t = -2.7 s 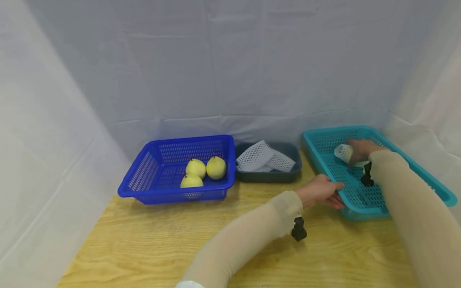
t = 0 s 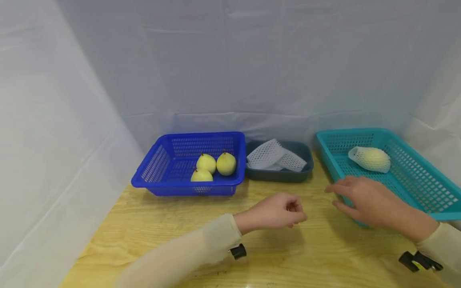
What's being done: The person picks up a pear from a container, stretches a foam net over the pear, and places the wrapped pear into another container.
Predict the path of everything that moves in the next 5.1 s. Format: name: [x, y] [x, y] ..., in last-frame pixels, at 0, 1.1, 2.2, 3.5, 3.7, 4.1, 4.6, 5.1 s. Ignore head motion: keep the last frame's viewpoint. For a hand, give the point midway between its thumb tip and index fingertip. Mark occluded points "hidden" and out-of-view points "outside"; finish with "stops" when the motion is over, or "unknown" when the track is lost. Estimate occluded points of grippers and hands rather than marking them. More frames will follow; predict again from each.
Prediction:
left hand: [295, 214] [212, 189] [159, 172] [141, 182] stops
right hand: [319, 196] [308, 210] [304, 215] [287, 207] [276, 198] [255, 182] [233, 168] unknown

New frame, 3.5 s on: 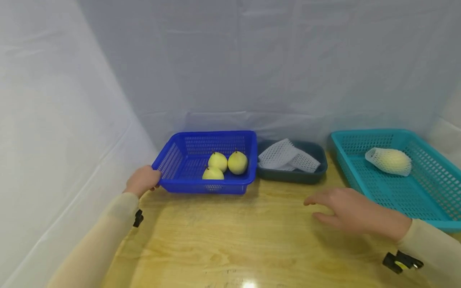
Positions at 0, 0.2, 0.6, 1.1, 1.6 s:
right hand: [298, 208] [288, 199] [266, 181] [244, 167] unknown

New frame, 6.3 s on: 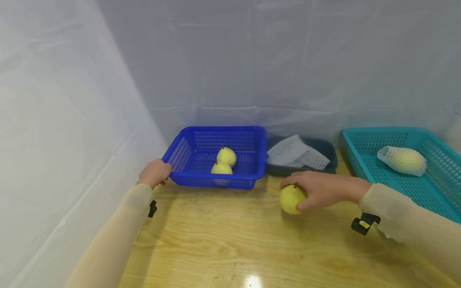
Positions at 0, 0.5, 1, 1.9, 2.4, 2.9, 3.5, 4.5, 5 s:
yellow pear: [293, 199] [296, 210] stops
left hand: [164, 171] [164, 171] [164, 170] [197, 153] [236, 169] [258, 187] [263, 196] [263, 201] [264, 201]
right hand: [280, 195] [284, 205] [282, 205] [295, 200] [301, 194] [302, 190] [288, 167] [280, 149] [283, 147]

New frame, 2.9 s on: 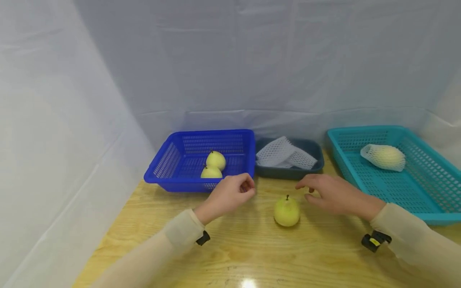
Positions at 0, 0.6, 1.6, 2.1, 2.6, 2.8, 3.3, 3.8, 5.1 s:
white foam net sleeve: [275, 152] [275, 152] [274, 154] [277, 155] [279, 149] [280, 148] [283, 157] [281, 169] [282, 187]
left hand: [248, 189] [253, 198] [254, 202] [255, 203] [255, 203] [256, 202] [257, 198] [263, 185] [268, 178]
right hand: [291, 190] [277, 167] [269, 151] [271, 149] [275, 144] [279, 144] [284, 153] [285, 170] [280, 181]

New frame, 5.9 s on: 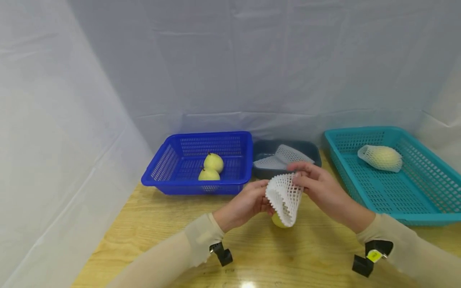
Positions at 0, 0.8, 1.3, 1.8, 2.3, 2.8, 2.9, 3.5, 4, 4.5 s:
white foam net sleeve: [285, 197] [289, 199] [287, 205] [287, 208] [287, 209] [285, 211] [285, 211] [283, 210] stops
left hand: [271, 188] [268, 191] [266, 197] [265, 202] [265, 203] [261, 204] [261, 204] [260, 199] [260, 199] [258, 204]
right hand: [281, 172] [283, 179] [282, 186] [283, 191] [285, 194] stops

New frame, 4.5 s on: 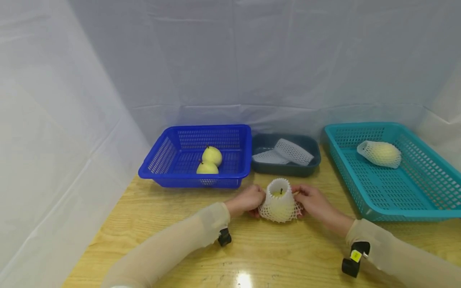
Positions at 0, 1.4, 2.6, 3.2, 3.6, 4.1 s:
yellow pear: [280, 206] [281, 207] [282, 201] [280, 200] [277, 195] [277, 195]
white foam net sleeve: [280, 202] [281, 204] [282, 198] [280, 197] [277, 192] [276, 191]
left hand: [256, 198] [269, 201] [272, 198] [272, 198] [272, 194] [267, 192]
right hand: [284, 192] [279, 203] [276, 199] [275, 198] [274, 194] [276, 191]

